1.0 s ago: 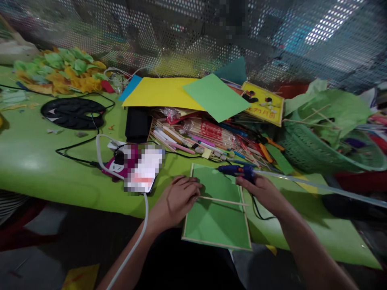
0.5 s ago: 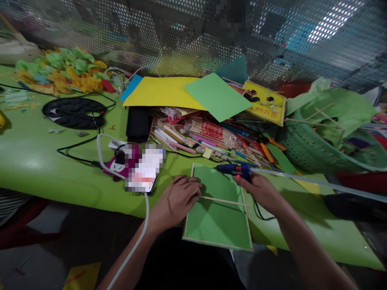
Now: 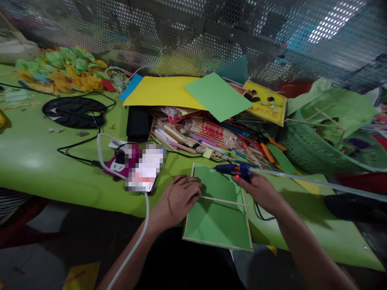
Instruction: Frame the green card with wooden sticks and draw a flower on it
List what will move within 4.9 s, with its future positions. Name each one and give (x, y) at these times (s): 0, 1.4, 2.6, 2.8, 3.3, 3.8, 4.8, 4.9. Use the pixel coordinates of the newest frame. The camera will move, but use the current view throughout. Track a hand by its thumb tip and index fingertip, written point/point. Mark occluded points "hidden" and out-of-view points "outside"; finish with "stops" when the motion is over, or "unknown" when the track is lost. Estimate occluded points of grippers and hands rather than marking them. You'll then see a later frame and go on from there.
blue hot glue gun: (239, 170) (248, 173) (250, 174) (252, 174) (245, 172) (247, 173) (271, 180) (271, 180)
thin wooden stick: (224, 201) (225, 201) (226, 202) (226, 201) (226, 201) (217, 181) (189, 165) (189, 165)
left hand: (198, 195)/(200, 199) (198, 197)/(201, 198) (197, 196)/(201, 198) (197, 196)/(200, 198) (197, 196)/(201, 198) (192, 185)/(194, 187) (256, 233)/(254, 204) (254, 234)/(253, 203)
right hand: (233, 176)/(239, 186) (243, 179)/(246, 187) (244, 179)/(253, 191) (247, 180)/(253, 190) (241, 179)/(246, 188) (242, 178)/(246, 187) (265, 186)/(274, 197) (265, 185)/(274, 197)

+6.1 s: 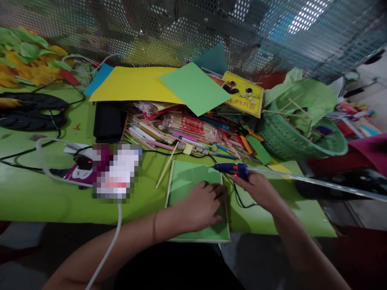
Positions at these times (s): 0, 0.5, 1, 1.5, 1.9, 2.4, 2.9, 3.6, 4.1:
blue hot glue gun: (236, 169) (245, 169) (241, 169) (238, 168) (237, 168) (234, 166) (234, 167) (243, 169) (245, 169)
left hand: (223, 219)/(226, 197) (222, 215)/(224, 197) (220, 215)/(222, 196) (219, 215)/(221, 197) (218, 213)/(221, 197) (216, 210)/(220, 198) unknown
right hand: (231, 175)/(239, 183) (238, 176)/(240, 181) (236, 175)/(240, 184) (233, 174)/(239, 184) (231, 173)/(236, 182) (228, 172)/(233, 182) (228, 173)/(234, 182) (237, 175)/(243, 184) (240, 175)/(248, 185)

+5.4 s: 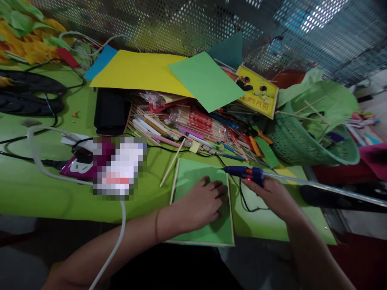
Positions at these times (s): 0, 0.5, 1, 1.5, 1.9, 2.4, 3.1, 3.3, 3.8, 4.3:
blue hot glue gun: (250, 172) (236, 168) (237, 169) (253, 173) (253, 173) (260, 174) (287, 181) (276, 181) stops
thin wooden stick: (172, 163) (172, 163) (172, 163) (172, 163) (172, 163) (172, 163) (172, 163) (177, 156) (175, 156) (207, 167)
left hand: (222, 213)/(227, 199) (221, 212)/(226, 199) (221, 212)/(227, 199) (221, 213)/(227, 198) (221, 213)/(227, 199) (220, 211)/(227, 198) (210, 190)/(212, 182) (177, 166)/(175, 162) (164, 164)/(164, 165) (196, 166)/(195, 169)
right hand: (243, 179)/(249, 188) (230, 175)/(233, 180) (233, 175)/(236, 181) (247, 179)/(257, 191) (247, 179)/(259, 192) (254, 180)/(258, 190) (288, 187)/(282, 186) (292, 197)/(288, 191) (287, 186)/(280, 179) (222, 169)/(217, 166)

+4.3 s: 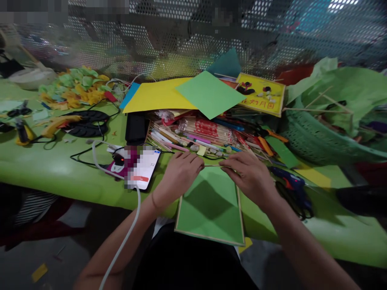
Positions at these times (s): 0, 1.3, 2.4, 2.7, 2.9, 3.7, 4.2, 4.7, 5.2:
left hand: (200, 165)/(200, 168) (183, 161)/(186, 161) (186, 164)/(191, 162) (186, 164)/(191, 162) (186, 164)/(191, 162) (186, 164)/(191, 162) (186, 166)/(191, 163) (186, 164)/(191, 159) (195, 171)/(200, 165)
right hand: (223, 167)/(219, 165) (219, 166)/(216, 169) (242, 159)/(236, 159) (246, 170)/(239, 168) (242, 174)/(234, 169) (239, 176)/(232, 170) (239, 176)/(232, 171) (238, 175)/(233, 169) (229, 178)/(222, 169)

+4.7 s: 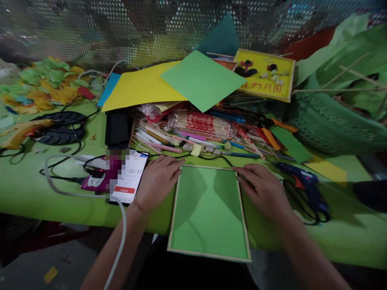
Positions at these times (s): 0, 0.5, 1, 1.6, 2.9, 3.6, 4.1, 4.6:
thin wooden stick: (208, 167) (208, 167) (208, 167) (205, 168) (201, 168) (199, 168) (209, 168) (209, 168)
left hand: (178, 168)/(184, 162) (189, 176)/(195, 168) (188, 176)/(195, 167) (178, 166)/(183, 161) (170, 158)/(176, 156) (172, 161)/(177, 159) (184, 173)/(190, 166) (184, 173)/(190, 166)
right hand: (239, 177)/(233, 169) (229, 181)/(221, 170) (226, 183)/(219, 170) (227, 182)/(220, 167) (193, 178)/(187, 169) (194, 178)/(187, 166) (244, 180)/(236, 171) (238, 180)/(233, 170)

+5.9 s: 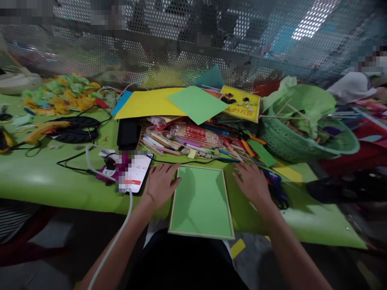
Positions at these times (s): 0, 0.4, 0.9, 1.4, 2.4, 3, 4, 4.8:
green card with stick border: (201, 201) (203, 202) (203, 204) (200, 206) (182, 224) (201, 197) stops
thin wooden stick: (201, 168) (202, 168) (203, 170) (202, 171) (209, 196) (229, 202) stops
left hand: (177, 176)/(180, 165) (182, 183)/(193, 169) (166, 224)/(166, 221) (169, 224)/(172, 232) (148, 220)/(147, 211) (172, 173)/(175, 163) (177, 172)/(181, 164) (175, 169)/(179, 162)
right hand: (236, 172)/(234, 166) (227, 175)/(223, 171) (222, 179)/(218, 170) (220, 177)/(217, 172) (222, 181)/(213, 173) (227, 183)/(221, 169) (228, 183)/(225, 171) (229, 185)/(225, 172)

